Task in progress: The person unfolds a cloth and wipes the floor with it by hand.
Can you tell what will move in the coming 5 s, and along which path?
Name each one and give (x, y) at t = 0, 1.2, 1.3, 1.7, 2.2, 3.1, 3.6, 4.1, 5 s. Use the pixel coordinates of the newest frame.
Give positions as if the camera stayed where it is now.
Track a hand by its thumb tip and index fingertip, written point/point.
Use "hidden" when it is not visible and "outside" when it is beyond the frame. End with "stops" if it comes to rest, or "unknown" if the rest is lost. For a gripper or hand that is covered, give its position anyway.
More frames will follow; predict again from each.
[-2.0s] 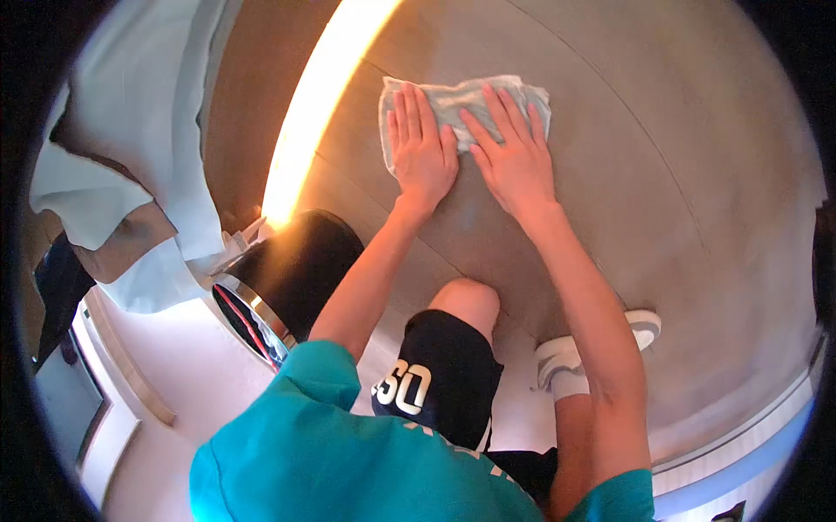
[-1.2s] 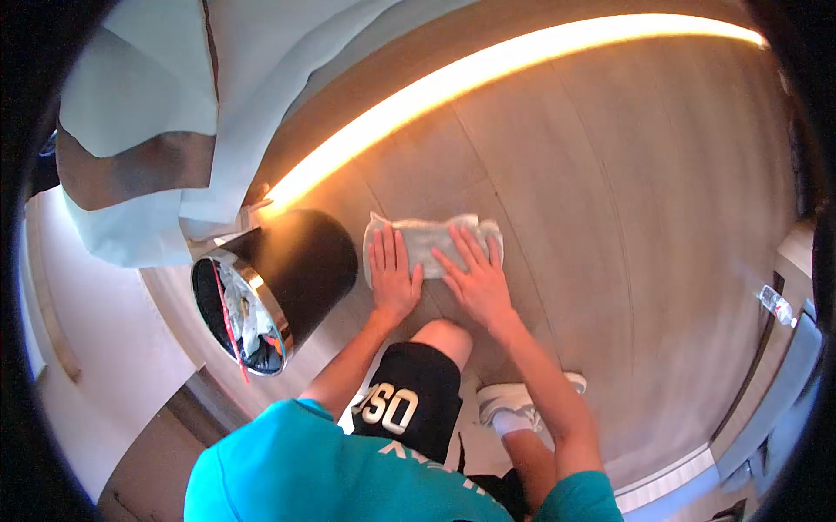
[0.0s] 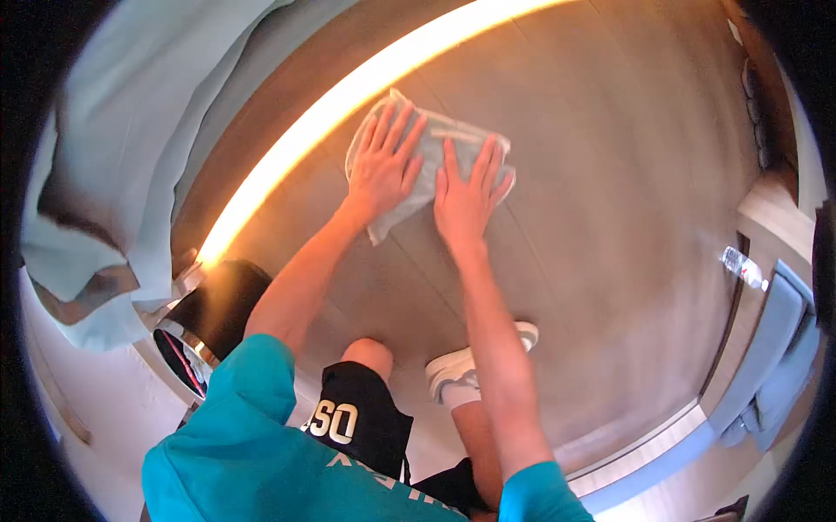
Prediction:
light gray cleaning cloth: (430, 157) (537, 120) (556, 66) (559, 73) (588, 186) (547, 252) (653, 143) (677, 112) (677, 107)
left hand: (419, 158)/(423, 117) (530, 121)/(550, 84) (546, 56)/(570, 28) (555, 75)/(566, 38) (588, 191)/(606, 158) (533, 262)/(565, 237) (648, 144)/(669, 124) (667, 116)/(683, 98) (671, 109)/(683, 92)
right hand: (439, 172)/(448, 143) (540, 153)/(545, 121) (563, 91)/(566, 65) (572, 94)/(573, 71) (591, 207)/(596, 182) (543, 268)/(557, 249) (647, 166)/(658, 150) (675, 125)/(683, 111) (674, 123)/(682, 107)

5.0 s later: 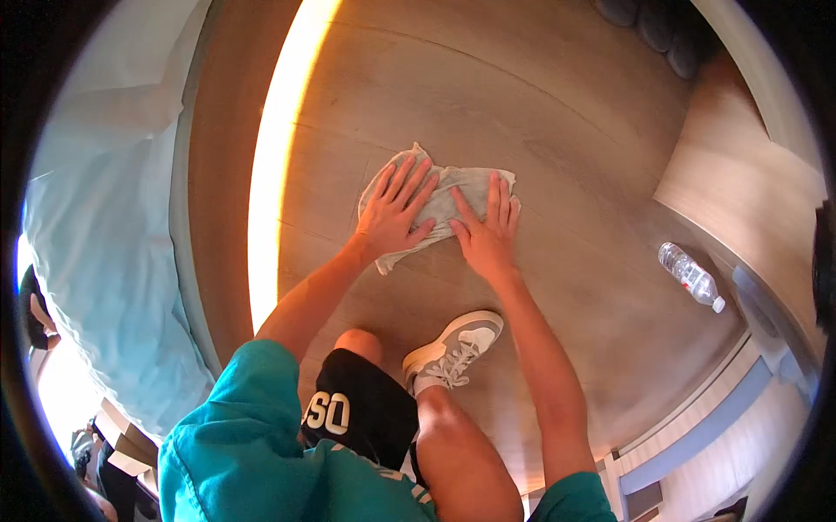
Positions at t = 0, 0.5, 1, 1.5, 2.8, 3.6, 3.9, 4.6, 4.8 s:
light gray cleaning cloth: (440, 202) (408, 68) (356, 257) (369, 64) (368, 46) (509, 74) (516, 136) (616, 137) (593, 161)
left hand: (431, 220)/(436, 175) (392, 74)/(395, 30) (345, 274)/(318, 245) (353, 61)/(347, 21) (356, 45)/(340, 8) (502, 71)/(498, 28) (505, 150)/(506, 103) (620, 136)/(632, 100) (588, 171)/(605, 132)
right hand: (452, 222)/(452, 190) (437, 86)/(434, 55) (373, 280)/(361, 251) (406, 79)/(391, 57) (388, 64)/(392, 30) (536, 98)/(544, 72) (541, 158)/(547, 130) (628, 155)/(641, 139) (598, 190)/(615, 168)

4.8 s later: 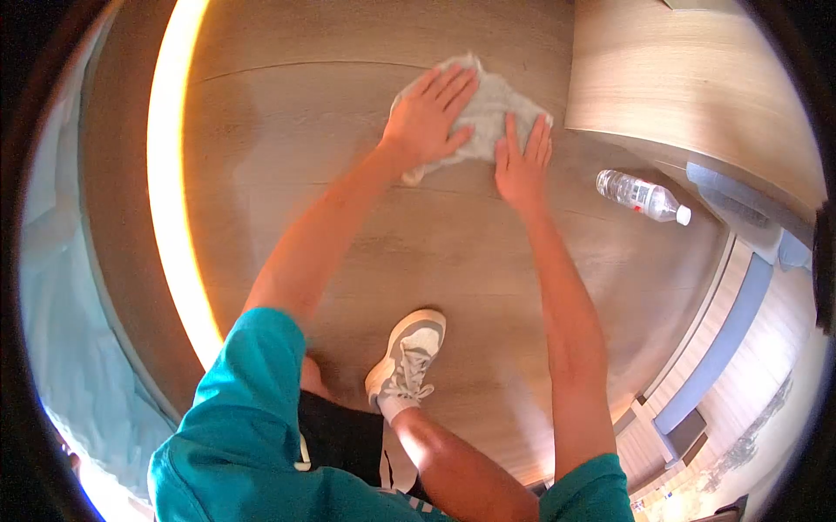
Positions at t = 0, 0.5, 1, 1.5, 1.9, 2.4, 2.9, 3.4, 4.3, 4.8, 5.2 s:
light gray cleaning cloth: (477, 115) (385, 258) (306, 98) (315, 258) (304, 157) (309, 167) (301, 224) (268, 167) (504, 220) (431, 291) (433, 303)
left hand: (472, 127)/(475, 79) (370, 284)/(372, 243) (294, 114)/(280, 69) (319, 294)/(298, 257) (309, 172)/(301, 128) (314, 186)/(301, 144) (309, 249)/(293, 209) (276, 185)/(256, 146) (507, 240)/(530, 214) (423, 313)/(436, 285) (427, 311)/(443, 286)
right hand: (497, 144)/(507, 114) (404, 263)/(401, 239) (334, 108)/(334, 79) (338, 284)/(324, 247) (319, 175)/(314, 136) (323, 189)/(312, 153) (319, 246)/(301, 211) (284, 187)/(270, 151) (506, 241)/(528, 219) (428, 310)/(444, 284) (435, 310)/(454, 285)

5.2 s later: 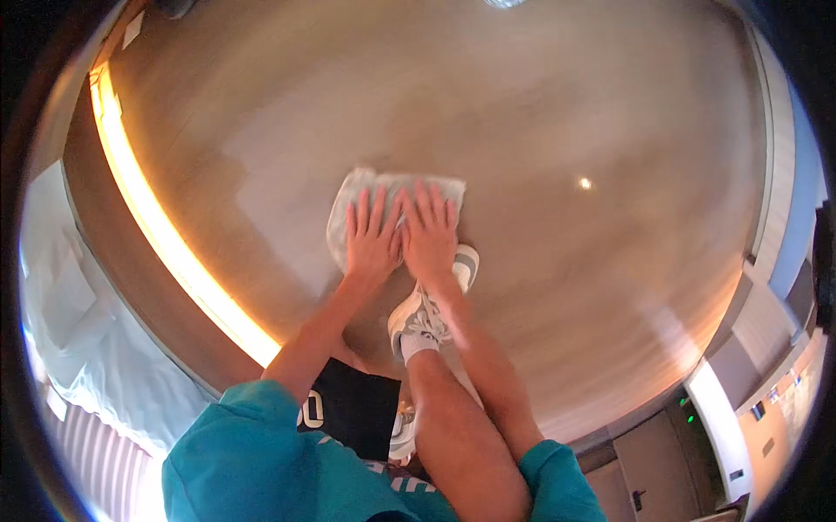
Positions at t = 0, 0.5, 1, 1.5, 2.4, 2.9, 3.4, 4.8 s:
light gray cleaning cloth: (397, 218) (503, 129) (307, 117) (279, 229) (265, 221) (236, 156) (281, 216) (287, 178)
left hand: (400, 229)/(398, 196) (508, 150)/(525, 117) (311, 138)/(290, 102) (294, 245)/(263, 221) (285, 236)/(252, 218) (242, 168)/(215, 146) (296, 230)/(264, 211) (295, 188)/(268, 158)
right hand: (405, 224)/(405, 190) (517, 146)/(539, 119) (325, 125)/(316, 89) unknown

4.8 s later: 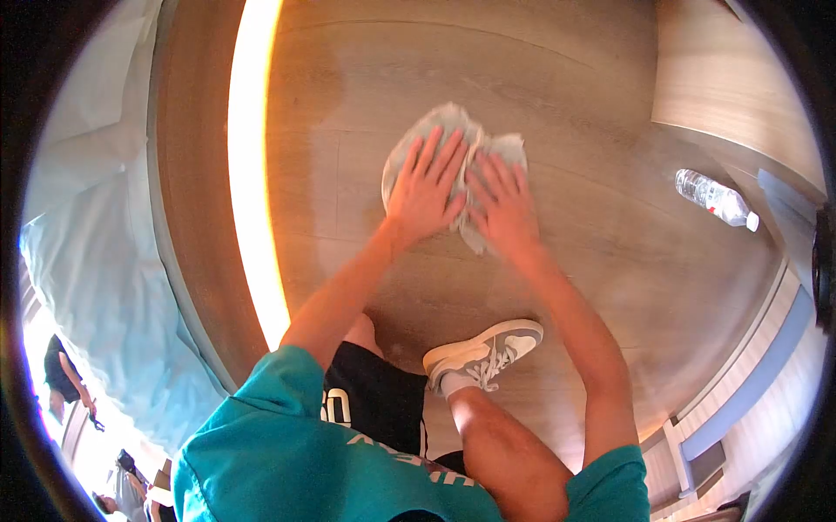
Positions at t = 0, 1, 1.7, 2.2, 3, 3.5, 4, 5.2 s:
light gray cleaning cloth: (460, 176) (470, 233) (488, 86) (457, 249) (522, 96) (465, 271) (436, 160) (507, 175)
left hand: (462, 192)/(462, 144) (466, 253)/(467, 210) (484, 87)/(484, 45) (459, 264)/(448, 223) (524, 101)/(522, 59) (468, 289)/(462, 254) (437, 175)/(431, 127) (510, 191)/(514, 142)
right hand: (468, 208)/(466, 171) (478, 261)/(474, 226) (495, 100)/(500, 65) (470, 283)/(466, 249) (528, 109)/(532, 77) (475, 296)/(469, 267) (446, 181)/(438, 142) (509, 207)/(515, 169)

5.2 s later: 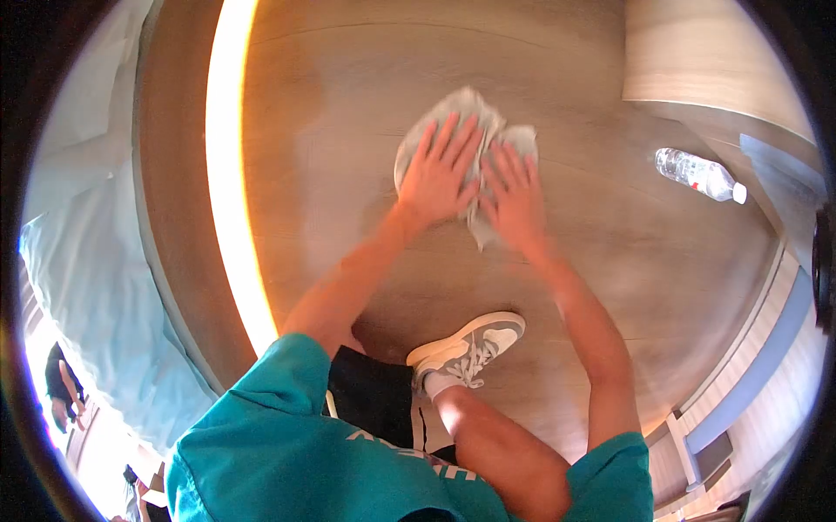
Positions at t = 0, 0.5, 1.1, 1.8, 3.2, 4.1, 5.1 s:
light gray cleaning cloth: (473, 164) (499, 105) (460, 180) (454, 112) (460, 91) (468, 179) (430, 254)
left hand: (477, 181)/(476, 131) (497, 114)/(501, 67) (461, 191)/(463, 147) (456, 126)/(447, 84) (454, 91)/(450, 51) (458, 185)/(468, 142) (424, 264)/(418, 228)
right hand: (478, 197)/(481, 158) (502, 139)/(512, 100) (465, 217)/(464, 178) (463, 145)/(463, 102) (463, 94)/(470, 60) (466, 189)/(475, 156) (431, 262)/(428, 230)

